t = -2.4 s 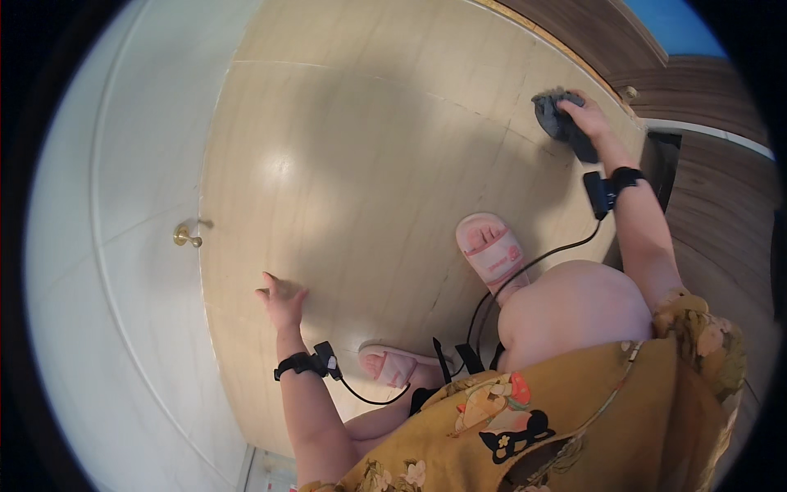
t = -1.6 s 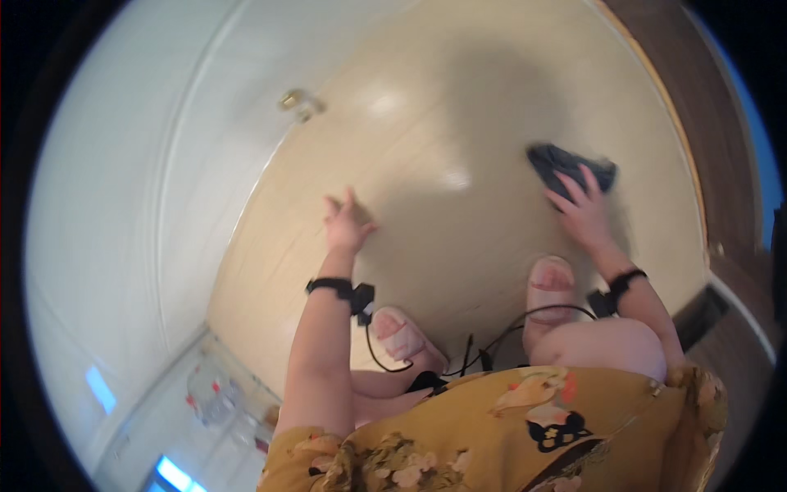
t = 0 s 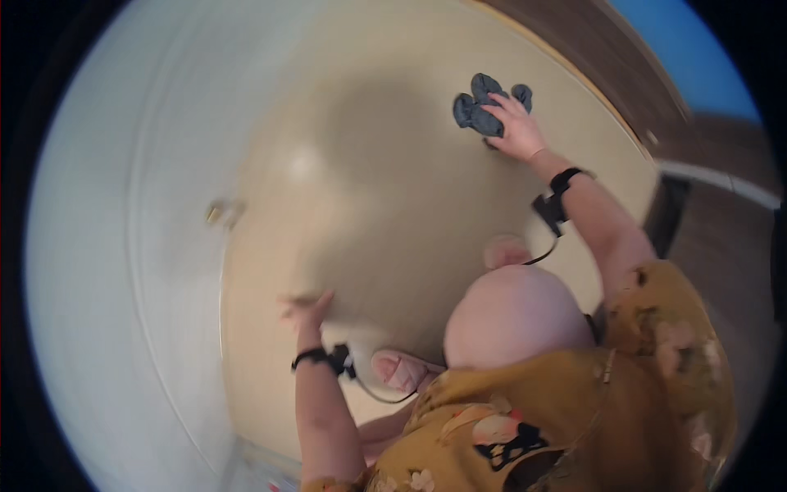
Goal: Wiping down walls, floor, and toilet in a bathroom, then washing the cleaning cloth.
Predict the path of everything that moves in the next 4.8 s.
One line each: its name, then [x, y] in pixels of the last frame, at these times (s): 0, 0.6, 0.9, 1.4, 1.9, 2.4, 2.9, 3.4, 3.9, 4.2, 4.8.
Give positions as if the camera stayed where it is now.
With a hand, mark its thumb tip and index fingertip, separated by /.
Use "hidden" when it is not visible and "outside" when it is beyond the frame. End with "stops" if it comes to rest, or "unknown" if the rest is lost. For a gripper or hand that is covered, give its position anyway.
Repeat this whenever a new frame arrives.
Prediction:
dark gray cleaning cloth: [489, 107] [590, 276] [615, 154] [635, 208] [568, 242] [571, 238] [658, 233] [463, 182] [596, 267] [479, 261] [564, 332]
left hand: [329, 290]/[282, 296] [305, 297]/[275, 310] [311, 289]/[280, 297] [378, 245]/[342, 203] [356, 244]/[320, 200] [336, 243]/[315, 182] [339, 233]/[338, 171] [330, 232]/[321, 165] [319, 224]/[310, 157] stops
right hand: [497, 140]/[491, 111] [602, 268]/[597, 281] [598, 146]/[608, 148] [634, 202]/[642, 201] [545, 260]/[558, 235] [554, 261]/[559, 232] [653, 230]/[660, 202] [455, 208]/[447, 188] [588, 253]/[603, 255] [458, 282]/[472, 271] [563, 326]/[571, 333]

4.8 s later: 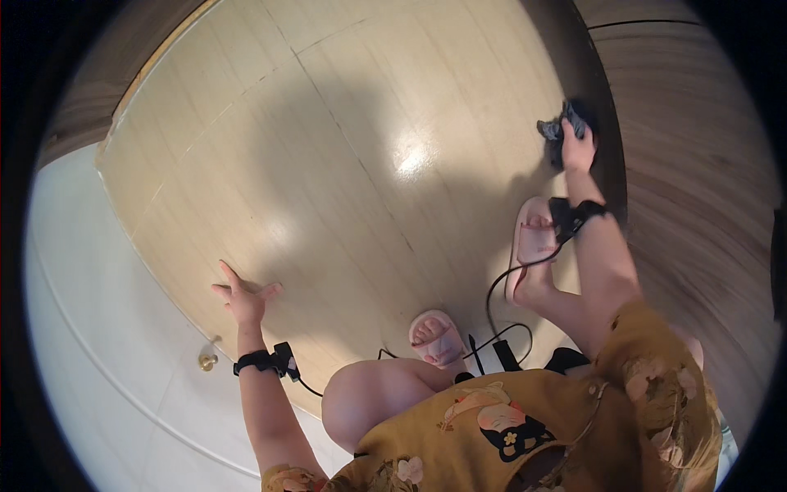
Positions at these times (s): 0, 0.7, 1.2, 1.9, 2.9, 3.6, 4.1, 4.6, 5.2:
dark gray cleaning cloth: [567, 129] outside [473, 71] outside [587, 151] [538, 15] [600, 190] [558, 25] [589, 188]
right hand: [557, 125]/[575, 122] outside [469, 86]/[476, 60] outside [577, 138]/[591, 141] [528, 17]/[546, 6] [602, 172]/[612, 181] [546, 11]/[566, 16] [596, 156]/[596, 161]

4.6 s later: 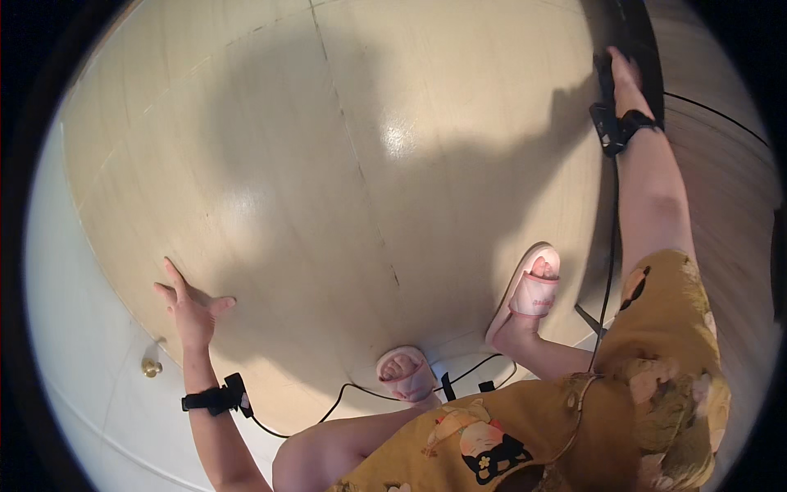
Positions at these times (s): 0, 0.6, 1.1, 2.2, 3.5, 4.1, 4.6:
dark gray cleaning cloth: [609, 68] [586, 237] outside [573, 87] outside [556, 56] hidden
left hand: [224, 305]/[162, 263] [244, 294]/[174, 252] [245, 297]/[179, 250] [241, 294]/[174, 249] [276, 308]/[226, 268] [298, 475]/[276, 451] outside
right hand: [604, 50]/[618, 61] [603, 208]/[600, 212] outside [614, 92]/[587, 68] outside [564, 33]/[531, 36] unknown

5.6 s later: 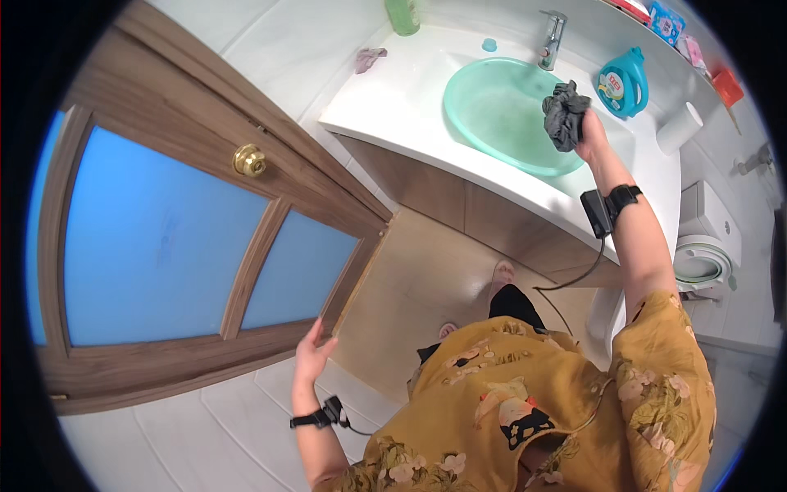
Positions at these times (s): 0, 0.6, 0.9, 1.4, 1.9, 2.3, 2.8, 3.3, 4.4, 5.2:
dark gray cleaning cloth: [564, 116] [523, 135] [534, 139] [551, 62] [522, 85] [525, 119] [511, 126] [522, 96] [499, 131] [490, 108]
left hand: [336, 341]/[319, 318] [480, 182]/[472, 155] [518, 158]/[512, 136] [516, 99]/[513, 97] [489, 79]/[489, 81] [500, 112]/[489, 93] [501, 118]/[482, 113] [494, 83]/[522, 91] [496, 104]/[487, 116] [486, 91]/[498, 100]
right hand: [575, 97]/[556, 95] [539, 162]/[524, 143] [549, 128]/[534, 119] [583, 49]/[564, 35] [569, 84]/[556, 72] [563, 116]/[553, 103] [530, 141]/[524, 133] [533, 81]/[531, 72] [516, 127]/[518, 133] [498, 93]/[509, 102]

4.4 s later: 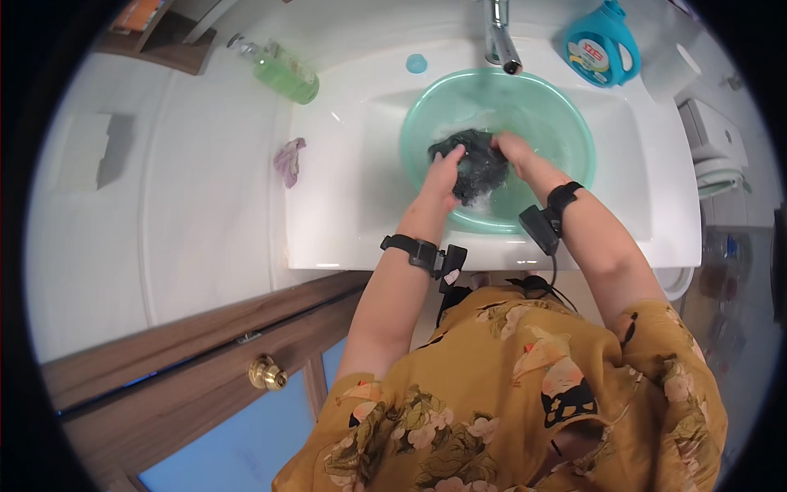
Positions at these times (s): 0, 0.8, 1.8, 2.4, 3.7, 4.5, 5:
dark gray cleaning cloth: [473, 164] [453, 151] [434, 147] [459, 155] [452, 132] [471, 156] [434, 134]
left hand: [457, 143]/[450, 150] [437, 132]/[456, 133] [406, 132]/[437, 126] [432, 126]/[450, 130] [439, 123]/[468, 122] [453, 141]/[462, 147] [433, 124]/[452, 117]
right hand: [488, 146]/[492, 147] [453, 130]/[469, 127] [415, 156]/[415, 132] [469, 127]/[479, 126] [454, 140]/[460, 124] [481, 152]/[470, 147] [431, 162]/[424, 128]

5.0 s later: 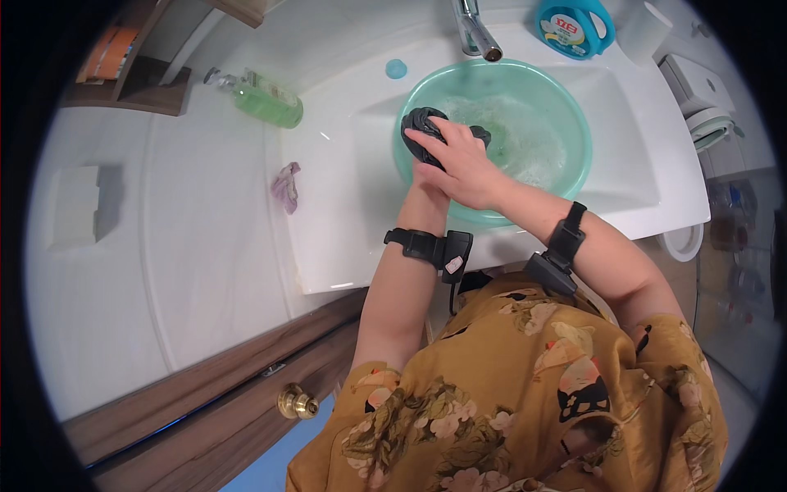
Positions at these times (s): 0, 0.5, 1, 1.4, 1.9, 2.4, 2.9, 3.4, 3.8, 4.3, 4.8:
dark gray cleaning cloth: [429, 135] [474, 159] [466, 175] [478, 177] [484, 192] [483, 176] [465, 179] [488, 153] [491, 157] [454, 149] [494, 147]
left hand: [426, 125]/[443, 115] [453, 147]/[452, 152] [476, 176]/[459, 164] [479, 179]/[468, 164] [484, 179]/[477, 166] [482, 176]/[474, 159] [455, 150]/[451, 154] [463, 141]/[445, 132] [481, 158]/[448, 149] [426, 137]/[458, 126] [470, 132]/[461, 132]
right hand: [431, 164]/[418, 130] [505, 145]/[503, 134] [607, 168]/[607, 149] [617, 170]/[622, 152] [627, 175]/[627, 165] [623, 166]/[627, 156] [612, 176]/[611, 166] [500, 134]/[505, 116] [508, 170]/[499, 146] [463, 177]/[439, 139] [513, 116]/[514, 104]

